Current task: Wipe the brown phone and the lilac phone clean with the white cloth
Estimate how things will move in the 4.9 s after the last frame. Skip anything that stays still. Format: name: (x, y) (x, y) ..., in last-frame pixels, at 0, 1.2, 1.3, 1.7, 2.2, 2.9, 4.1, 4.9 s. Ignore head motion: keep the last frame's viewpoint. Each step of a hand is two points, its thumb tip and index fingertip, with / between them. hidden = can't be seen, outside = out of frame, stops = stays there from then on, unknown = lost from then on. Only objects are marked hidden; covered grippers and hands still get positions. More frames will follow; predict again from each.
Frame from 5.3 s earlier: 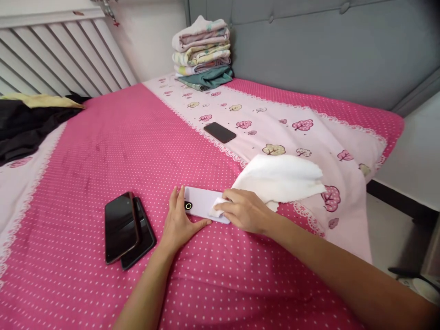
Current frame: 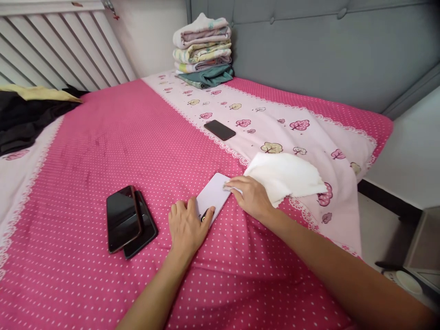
white cloth: (283, 176) (280, 178) (280, 178) (282, 178) (278, 180) (280, 179) (276, 182) (276, 182)
left hand: (210, 207)/(195, 202) (205, 204)/(196, 201) (205, 204)/(196, 201) (207, 206)/(196, 200) (209, 207)/(195, 201) (203, 204)/(196, 201) (193, 202)/(195, 200) (195, 202)/(195, 200)
right hand: (233, 188)/(224, 186) (229, 197)/(219, 197) (228, 199)/(217, 199) (234, 189)/(226, 189) (225, 204)/(217, 205) (231, 196)/(223, 195) (224, 209)/(217, 209) (229, 205)/(221, 204)

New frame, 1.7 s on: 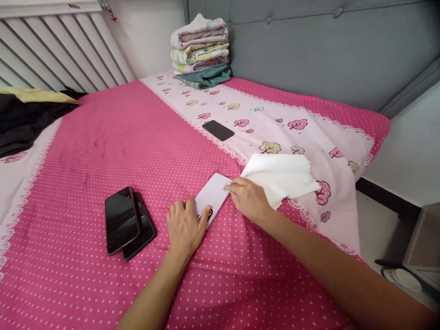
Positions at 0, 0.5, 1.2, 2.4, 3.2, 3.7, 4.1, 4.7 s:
left hand: (206, 206)/(194, 201) (207, 207)/(194, 201) (202, 204)/(195, 201) (192, 202)/(194, 200) (193, 202)/(194, 200) (194, 202)/(194, 200) (206, 204)/(196, 200) (214, 216)/(200, 200)
right hand: (232, 189)/(224, 189) (223, 204)/(216, 205) (230, 196)/(221, 195) (223, 209)/(216, 210) (227, 205)/(220, 204) (225, 206)/(218, 206) (236, 190)/(230, 188) (229, 199)/(220, 196)

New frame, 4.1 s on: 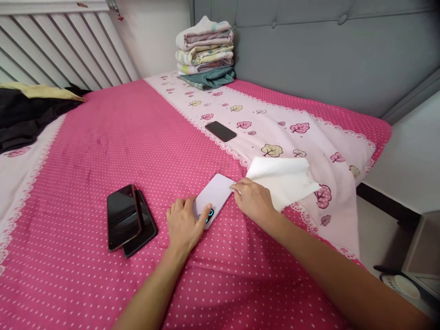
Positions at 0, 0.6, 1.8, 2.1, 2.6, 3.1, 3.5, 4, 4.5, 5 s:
white cloth: (281, 181) (280, 182) (279, 182) (276, 184) (277, 184) (276, 184) (250, 224) (242, 262) (223, 241) (230, 248)
left hand: (207, 204)/(197, 199) (214, 216)/(201, 200) (209, 207)/(199, 199) (212, 209)/(199, 201) (211, 208)/(199, 200) (211, 209)/(200, 201) (213, 210)/(197, 189) (179, 235)/(191, 238) (193, 224)/(190, 213) (217, 230)/(217, 219)
right hand: (237, 191)/(232, 189) (231, 200)/(221, 197) (234, 194)/(227, 192) (224, 207)/(213, 205) (228, 201)/(218, 197) (229, 201)/(219, 197) (229, 205)/(216, 193) (275, 217)/(250, 206) (245, 180)/(239, 174) (215, 191)/(203, 186)

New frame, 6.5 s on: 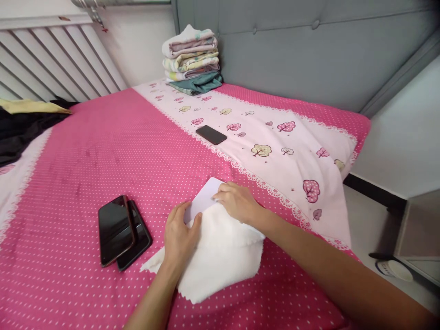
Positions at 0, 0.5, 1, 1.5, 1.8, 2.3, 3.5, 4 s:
white cloth: (217, 251) (218, 248) (217, 250) (218, 252) (217, 252) (220, 249) (223, 253) (216, 236)
right hand: (220, 198)/(213, 201) (230, 188)/(224, 190) (225, 192)/(218, 194) (216, 202)/(215, 205) (221, 198)/(215, 202) (228, 192)/(222, 189) (201, 208)/(197, 211) (230, 168)/(227, 158)

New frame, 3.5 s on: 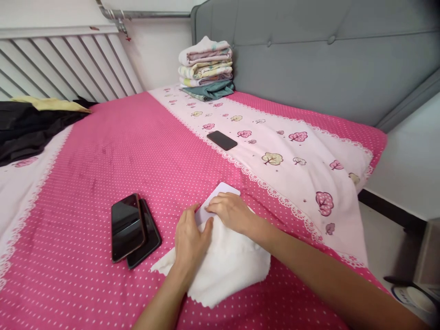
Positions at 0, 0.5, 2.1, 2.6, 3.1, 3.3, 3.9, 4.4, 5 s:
white cloth: (227, 259) (221, 241) (221, 241) (221, 241) (221, 241) (221, 241) (232, 249) (222, 253) (221, 255)
right hand: (212, 211)/(207, 213) (243, 173)/(240, 163) (326, 145)/(326, 136) (309, 150)/(318, 144) unknown

